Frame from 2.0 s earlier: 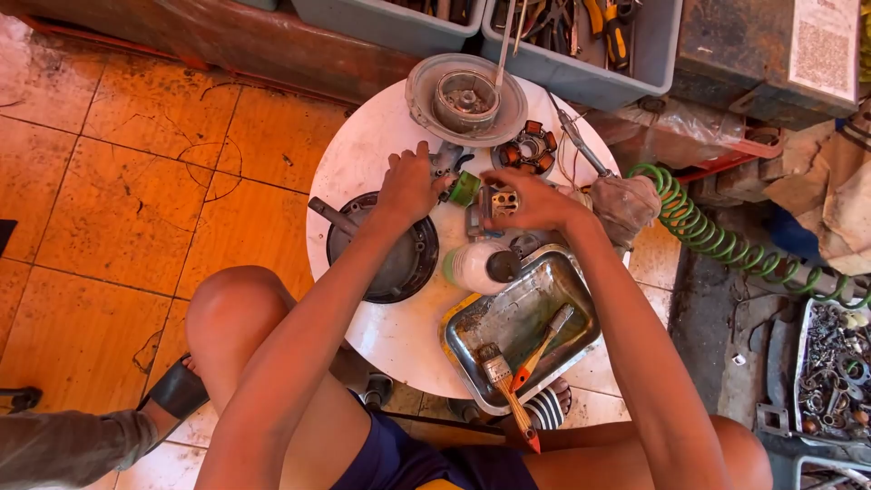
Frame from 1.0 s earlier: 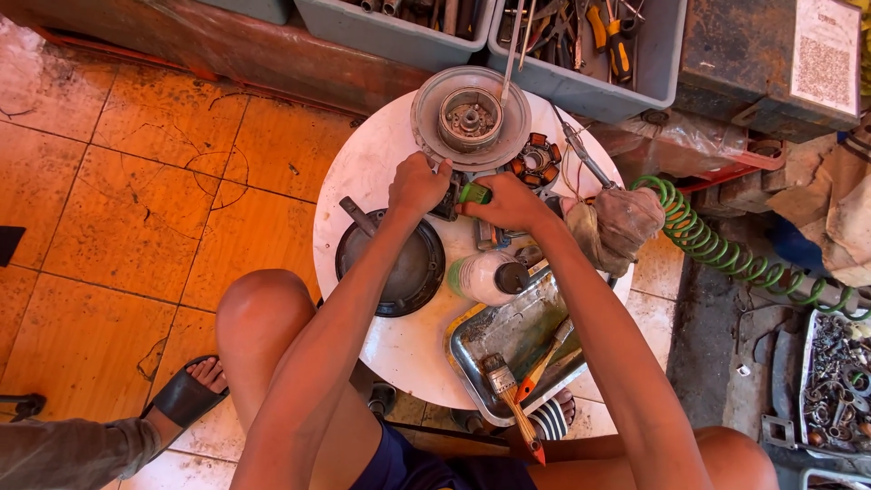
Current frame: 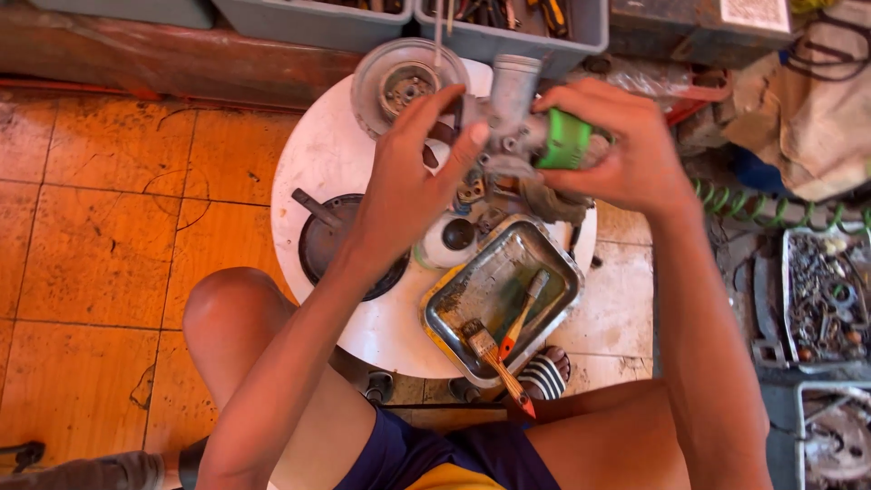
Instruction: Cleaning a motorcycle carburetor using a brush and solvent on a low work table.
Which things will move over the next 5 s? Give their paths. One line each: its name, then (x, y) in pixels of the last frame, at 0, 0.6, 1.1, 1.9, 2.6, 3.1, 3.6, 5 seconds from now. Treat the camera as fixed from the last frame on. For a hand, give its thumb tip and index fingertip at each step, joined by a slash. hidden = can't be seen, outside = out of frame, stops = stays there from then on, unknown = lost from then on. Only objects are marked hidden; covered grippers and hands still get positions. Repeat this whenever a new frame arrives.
metal carburetor with green collar: (517, 136) (548, 297) (512, 291) (500, 292) stops
narrow orange-handled paintbrush: (521, 317) (521, 317) (527, 319) (581, 309) (564, 323) (554, 304) (573, 293) (568, 324)
left hand: (483, 134)/(461, 89) (533, 299)/(519, 277) (503, 300)/(485, 280) (498, 307)/(474, 283) (493, 310)/(476, 284) (496, 314)/(480, 287) (493, 316)/(477, 291) (487, 323)/(476, 297)
right hand: (546, 180)/(538, 108) (569, 323)/(569, 280) (542, 328)/(533, 326) (580, 299)/(577, 304) (564, 306)/(550, 318) (556, 287)/(545, 311) (582, 272)/(561, 296) (570, 303)/(551, 326)

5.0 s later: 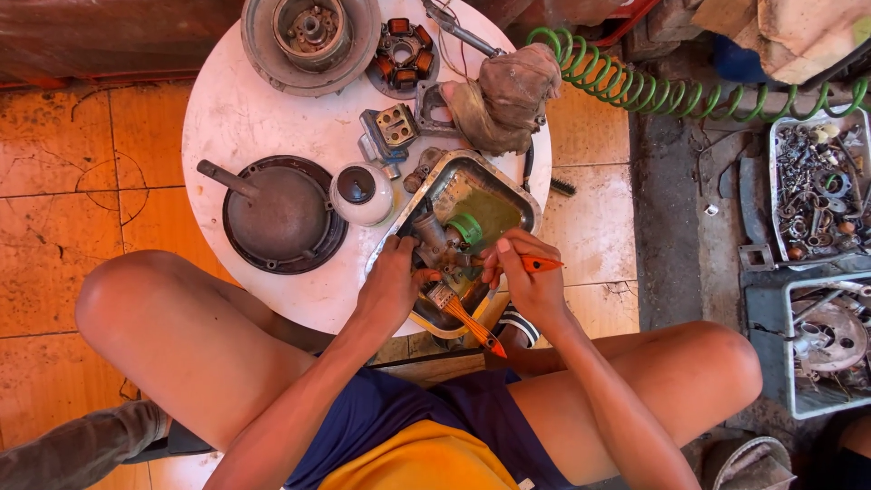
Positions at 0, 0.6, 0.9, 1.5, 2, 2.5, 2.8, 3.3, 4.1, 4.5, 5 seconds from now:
narrow orange-handled paintbrush: (512, 261) (532, 231) (536, 235) (535, 257) (514, 252) (530, 267) (521, 274) (518, 262) (534, 255) (511, 249) (499, 256)
left hand: (429, 273)/(416, 247) (423, 264)/(409, 241) (433, 269)/(417, 247) (432, 271)/(414, 249) (437, 285)/(416, 244) (430, 280)/(415, 249) (428, 280)/(415, 250) (432, 279)/(416, 250) (436, 281)/(420, 249) (445, 273)/(422, 242) (449, 267)/(422, 234)
right hand: (500, 238)/(486, 266) (527, 212)/(514, 237) (529, 215)/(510, 239) (517, 238)/(497, 265) (509, 235)/(497, 262) (519, 248)/(500, 275) (508, 259)/(488, 283) (511, 247)/(494, 269) (522, 238)/(508, 260) (492, 258)/(494, 253) (506, 286)/(491, 267)

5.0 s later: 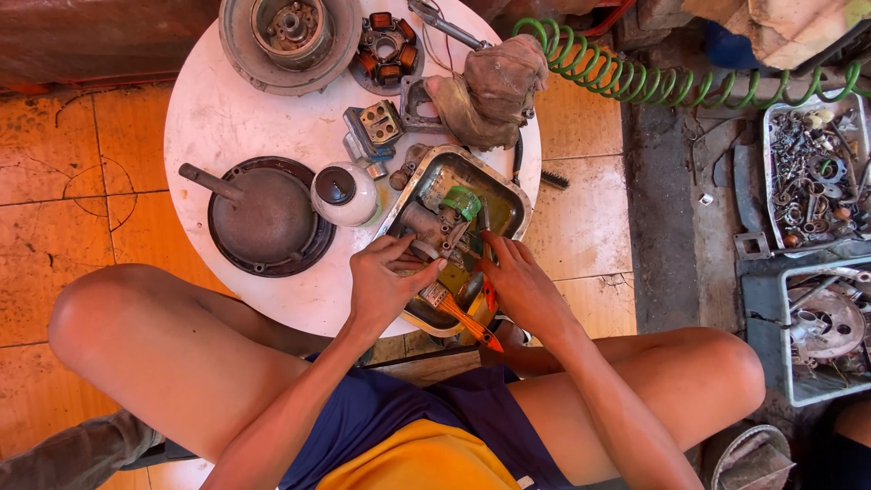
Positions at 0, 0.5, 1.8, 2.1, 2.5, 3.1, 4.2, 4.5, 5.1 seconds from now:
narrow orange-handled paintbrush: (487, 259) (484, 258) (484, 258) (484, 258) (484, 258) (484, 258) (506, 241) (529, 235) (509, 267)
right hand: (501, 284)/(485, 265) (493, 269)/(486, 264) (492, 243)/(482, 277) (483, 259)/(480, 286) (475, 262)/(469, 262) (481, 257)/(474, 264) (490, 243)/(494, 233) (526, 210)/(508, 220) (499, 242)/(480, 259)

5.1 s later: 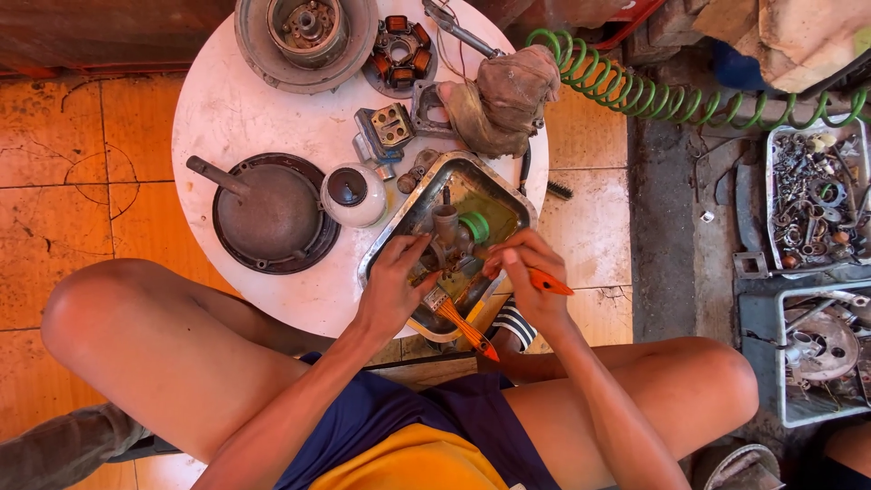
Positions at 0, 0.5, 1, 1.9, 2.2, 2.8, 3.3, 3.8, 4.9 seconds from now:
narrow orange-handled paintbrush: (524, 274) (508, 269) (506, 266) (504, 255) (522, 265) (508, 269) (531, 245) (517, 277) (512, 268)
left hand: (438, 275)/(431, 238) (437, 276)/(435, 238) (436, 276)/(433, 239) (436, 268)/(424, 234) (434, 265)/(423, 232) (434, 262)/(421, 229) (430, 262)/(419, 230) (427, 260)/(416, 227) (422, 264)/(413, 230)
right hand: (507, 248)/(486, 264) (492, 246)/(476, 270) (494, 240)/(476, 267) (492, 237)/(489, 260) (522, 236)/(501, 265) (499, 245)/(480, 272) (526, 217)/(516, 243) (505, 250)/(490, 277) (509, 236)/(496, 265)

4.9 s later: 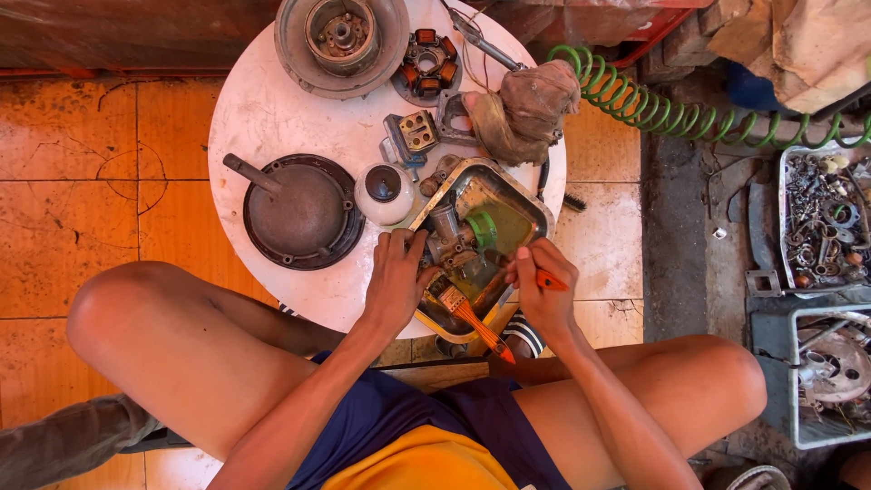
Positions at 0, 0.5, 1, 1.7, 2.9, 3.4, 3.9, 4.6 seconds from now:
metal carburetor with green collar: (453, 238) (452, 240) (452, 241) (452, 238) (452, 238) (454, 239) (461, 239) (470, 248)
narrow orange-handled paintbrush: (525, 272) (536, 279) (505, 297) (517, 272) (492, 302) (521, 273) (549, 284) (548, 292)
left hand: (434, 268)/(426, 234) (439, 268)/(437, 240) (432, 270)/(432, 235) (436, 266)/(434, 239) (429, 258)/(439, 238) (434, 269)/(440, 237) (453, 273)/(456, 241) (485, 256)/(480, 228)
right hand: (521, 243)/(508, 272) (530, 253)/(510, 277) (498, 275)/(483, 299) (515, 250)/(504, 271) (488, 281)/(477, 302) (516, 247)/(505, 272) (557, 258)/(537, 286) (556, 270)/(529, 289)

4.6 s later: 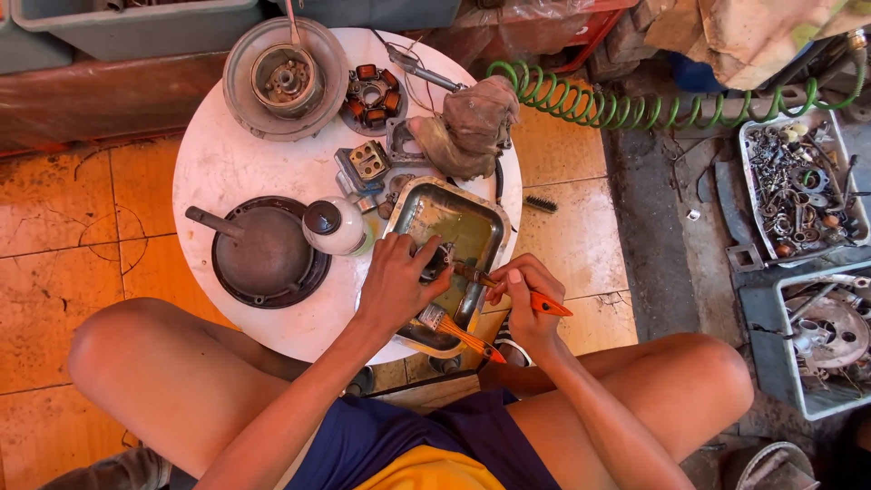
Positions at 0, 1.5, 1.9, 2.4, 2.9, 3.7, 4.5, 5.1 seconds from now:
metal carburetor with green collar: (434, 260) (434, 248) (434, 249) (434, 249) (434, 248) stops
narrow orange-handled paintbrush: (510, 290) (516, 271) (512, 271) (521, 279) (513, 291) (511, 289) (506, 264) (513, 273)
left hand: (450, 265)/(441, 239) (452, 266)/(427, 232) (443, 266)/(428, 229) (447, 266)/(428, 229) (448, 267)/(427, 228) (446, 261)/(427, 224) (438, 258)/(442, 223) (418, 269)/(437, 221)
right hand: (514, 268)/(494, 290) (521, 247)/(499, 271) (517, 247)/(495, 272) (527, 257)/(501, 279) (516, 267)/(491, 287) (515, 267)/(490, 287) (503, 244)/(491, 260) (532, 251)/(508, 271)

